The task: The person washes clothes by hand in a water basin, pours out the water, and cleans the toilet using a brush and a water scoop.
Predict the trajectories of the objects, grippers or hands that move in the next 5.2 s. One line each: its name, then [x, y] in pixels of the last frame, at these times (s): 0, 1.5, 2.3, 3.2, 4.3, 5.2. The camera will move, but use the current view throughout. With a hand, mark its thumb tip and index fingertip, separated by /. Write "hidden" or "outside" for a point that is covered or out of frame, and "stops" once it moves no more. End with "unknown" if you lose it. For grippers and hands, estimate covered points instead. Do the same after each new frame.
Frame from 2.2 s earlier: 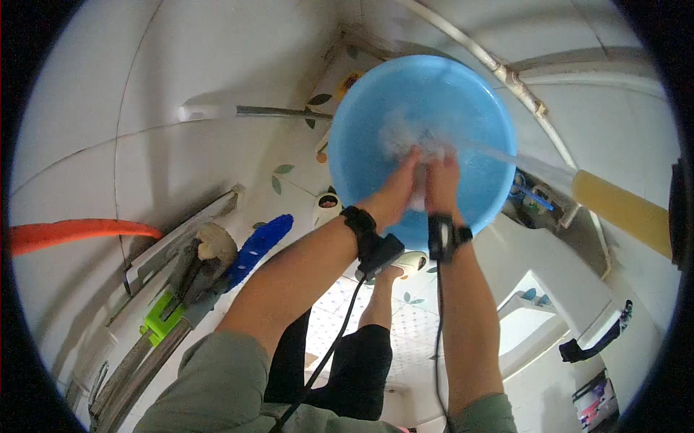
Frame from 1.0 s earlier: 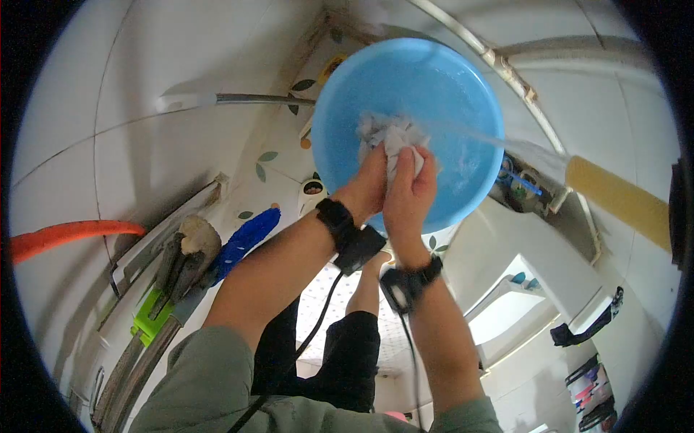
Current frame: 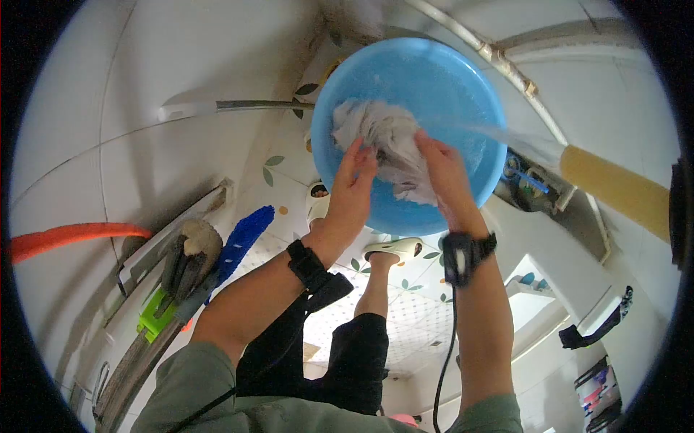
white cloth garment: [388, 148] [433, 183] [417, 175] [409, 137] [405, 151] [399, 154]
left hand: [371, 158]/[363, 141] [436, 185]/[440, 180] [390, 212]/[388, 196] [391, 163]/[376, 127] [385, 138]/[392, 141] [389, 121]/[411, 136]
right hand: [421, 134]/[406, 143] [462, 188]/[458, 170] [466, 178]/[461, 175] [470, 183]/[481, 160] [413, 120]/[417, 109] [397, 157]/[398, 151]

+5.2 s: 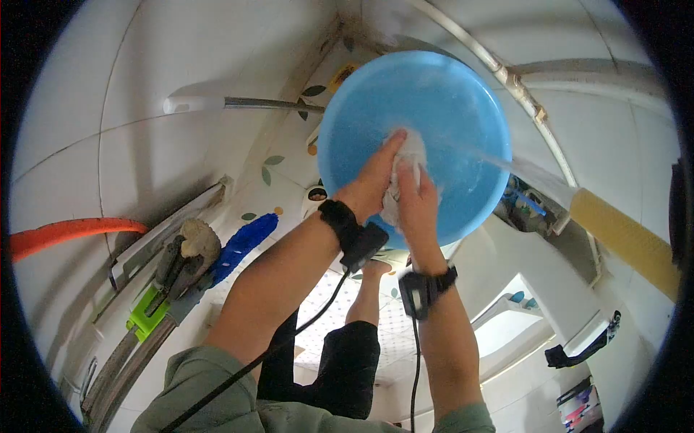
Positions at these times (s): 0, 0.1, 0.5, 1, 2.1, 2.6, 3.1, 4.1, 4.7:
white cloth garment: [406, 168] [409, 149] [405, 176] [414, 170] [433, 151] [427, 165] [416, 176] [435, 186] [416, 191]
left hand: [399, 135]/[419, 150] [403, 148]/[414, 154] [393, 174]/[376, 151] [402, 161]/[417, 169] [386, 184]/[374, 175] [409, 167]/[423, 172] [395, 139]/[430, 154] [407, 220]/[395, 198] [395, 237]/[388, 211]
right hand: [403, 171]/[404, 164] [411, 147]/[416, 146] [429, 158]/[442, 137] [410, 169]/[417, 160] [436, 176]/[446, 155] [417, 181]/[421, 175] [414, 194]/[408, 181] unknown

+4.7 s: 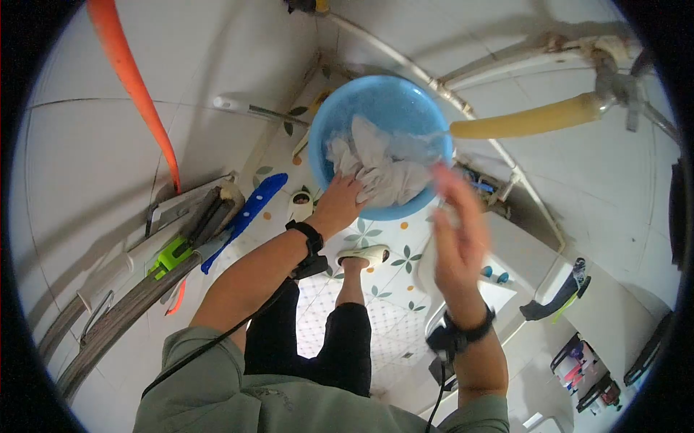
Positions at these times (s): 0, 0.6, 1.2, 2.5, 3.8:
white cloth garment: [378, 168] [374, 168] [377, 175] [467, 208] [404, 162]
left hand: [366, 201]/[359, 184] [353, 201]/[349, 189] [338, 181]/[339, 174] [408, 143]/[416, 133] [356, 145]/[362, 136]
right hand: [434, 215]/[443, 175] [370, 201]/[370, 194] [395, 222]/[404, 202] [532, 209]/[533, 194] [465, 182]/[461, 168]

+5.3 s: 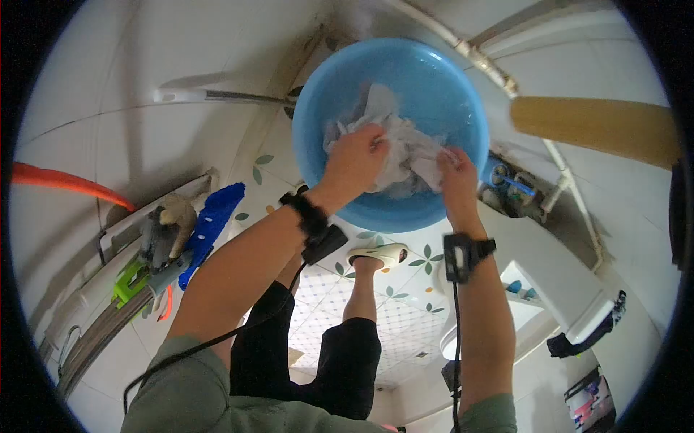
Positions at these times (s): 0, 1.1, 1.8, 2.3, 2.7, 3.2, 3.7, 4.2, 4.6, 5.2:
white cloth garment: [395, 149] [442, 249] [444, 216] [401, 160] [404, 179] [403, 201] [439, 154] [409, 117] [419, 120] [475, 255]
left hand: [387, 145]/[380, 139] [461, 301]/[492, 241] [566, 278]/[530, 205] [520, 161]/[520, 183] [382, 219]/[392, 217] [400, 206]/[435, 216] [366, 202]/[403, 211] [357, 244]/[370, 239] [373, 240]/[378, 226] [435, 192]/[396, 103]
right hand: [441, 156]/[439, 155] [499, 343]/[507, 279] [385, 227]/[440, 183] [379, 223]/[412, 193] [423, 205]/[427, 186] [418, 270]/[431, 234] [446, 185]/[447, 149] [398, 172]/[414, 151] [411, 175]/[421, 159] [496, 364]/[510, 235]

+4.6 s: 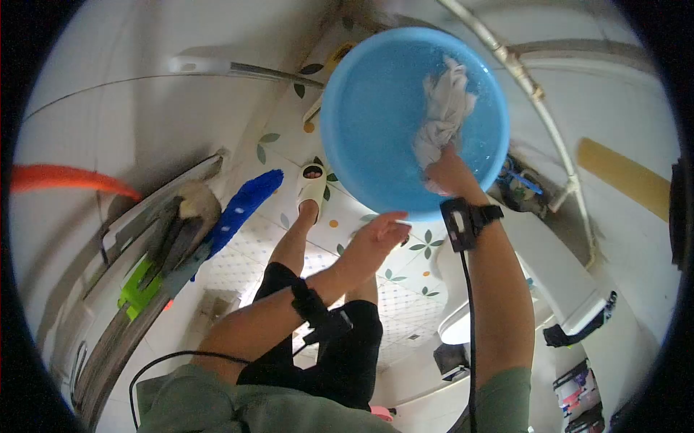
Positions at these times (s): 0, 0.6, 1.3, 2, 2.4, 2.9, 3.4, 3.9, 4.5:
white cloth garment: [445, 113] [522, 256] [477, 170] [466, 192] [495, 235] [478, 187] [473, 192] [506, 243] [470, 194]
left hand: [406, 232]/[407, 217] [475, 192]/[459, 107] [468, 162]/[481, 164] [484, 203]/[486, 205] [519, 239]/[510, 243] [511, 226]/[494, 172] [496, 235]/[484, 207] [518, 274]/[510, 237] [491, 215]/[475, 184]
right hand: [433, 166]/[442, 150] [550, 349]/[558, 247] [491, 194]/[516, 147] [547, 214]/[535, 176] [543, 186]/[517, 157] [491, 136]/[484, 132] [520, 155]/[505, 113] [553, 164]/[532, 175] [469, 138]/[467, 144]

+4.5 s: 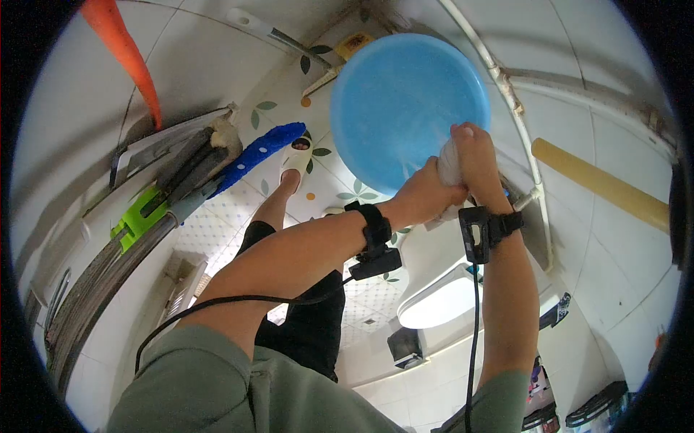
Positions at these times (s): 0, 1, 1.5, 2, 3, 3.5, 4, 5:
white cloth garment: [449, 175] [485, 260] [560, 361] [564, 338] hidden hidden hidden hidden
round blue plastic basin: [410, 116] [410, 116] [410, 116] [410, 116] [411, 118] [410, 130] [412, 206] [333, 262]
left hand: [464, 192]/[454, 168] [474, 281]/[464, 242] [517, 362]/[521, 345] [443, 278]/[442, 256] [350, 103]/[341, 103] [346, 122]/[337, 120] [359, 193]/[354, 186] [338, 246]/[335, 242]
right hand: [456, 130]/[453, 136] [485, 314]/[507, 275] [547, 370]/[564, 363] [549, 351]/[563, 354] [490, 145]/[475, 144] [487, 161]/[470, 164] [459, 253]/[443, 254] [337, 295]/[330, 289]

